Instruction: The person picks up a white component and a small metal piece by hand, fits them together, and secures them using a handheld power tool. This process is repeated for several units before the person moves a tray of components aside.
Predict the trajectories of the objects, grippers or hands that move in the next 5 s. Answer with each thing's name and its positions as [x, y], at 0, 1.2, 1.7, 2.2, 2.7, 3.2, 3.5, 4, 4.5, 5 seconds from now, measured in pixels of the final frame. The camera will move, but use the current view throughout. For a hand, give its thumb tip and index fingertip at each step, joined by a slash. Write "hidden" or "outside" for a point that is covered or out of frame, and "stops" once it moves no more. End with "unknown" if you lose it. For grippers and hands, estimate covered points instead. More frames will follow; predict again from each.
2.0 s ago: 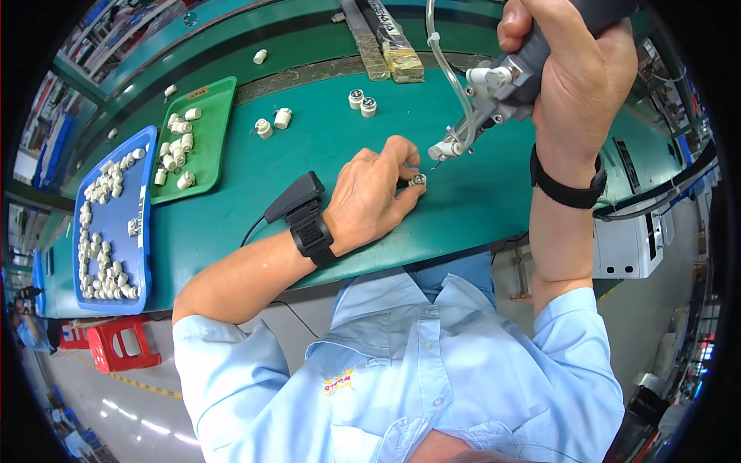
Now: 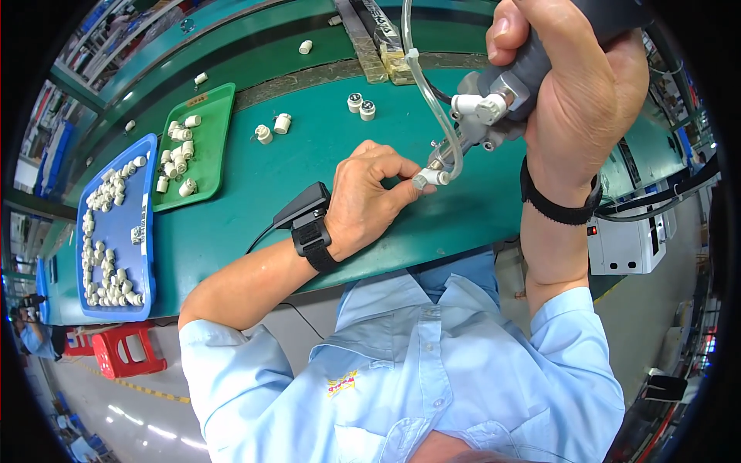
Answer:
grey handheld power screwdriver: hidden [493, 81] [471, 92] [571, 41] [617, 52] [630, 70] [626, 83] [625, 97] [618, 78] [618, 72]
white cylindrical component with metal insert: [426, 185] [418, 185] [417, 186] [415, 182] [352, 119] stops
white cylindrical component: [306, 47] [306, 47] [306, 47] [306, 47] [306, 47] [306, 47] [346, 10] [336, 4] hidden hidden
white cylindrical component: [336, 20] [336, 20] [336, 20] [336, 20] [336, 20] [336, 20] outside hidden hidden hidden
left hand: [425, 190]/[416, 180] [417, 199]/[413, 175] [413, 200]/[411, 174] [410, 195]/[406, 173] [359, 127]/[344, 94] [342, 68]/[326, 21] [346, 54]/[340, 20] [333, 44]/[327, 33] [280, 54]/[267, 54] [202, 86]/[189, 91]

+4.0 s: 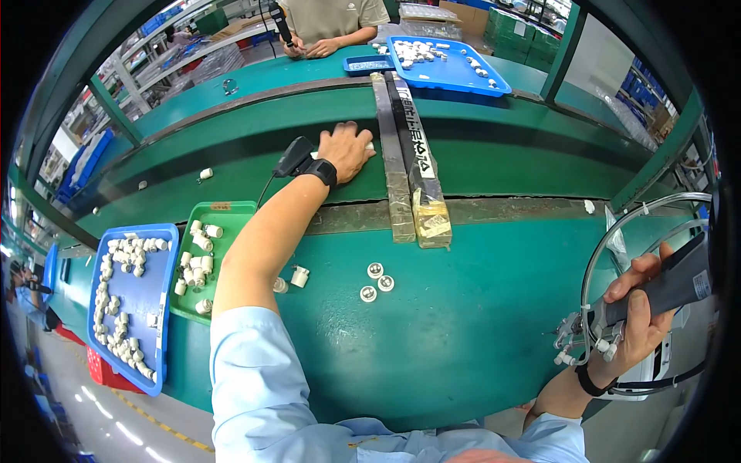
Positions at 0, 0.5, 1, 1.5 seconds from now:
grey handheld power screwdriver: [651, 295] [652, 276] [654, 269] [666, 279]
left hand: [369, 155]/[364, 141] [315, 157]/[302, 153] [230, 183]/[218, 182] [238, 163]/[240, 160]
right hand: [635, 293]/[660, 239] [633, 279]/[655, 230] [635, 273]/[653, 225] [663, 282]/[672, 238]

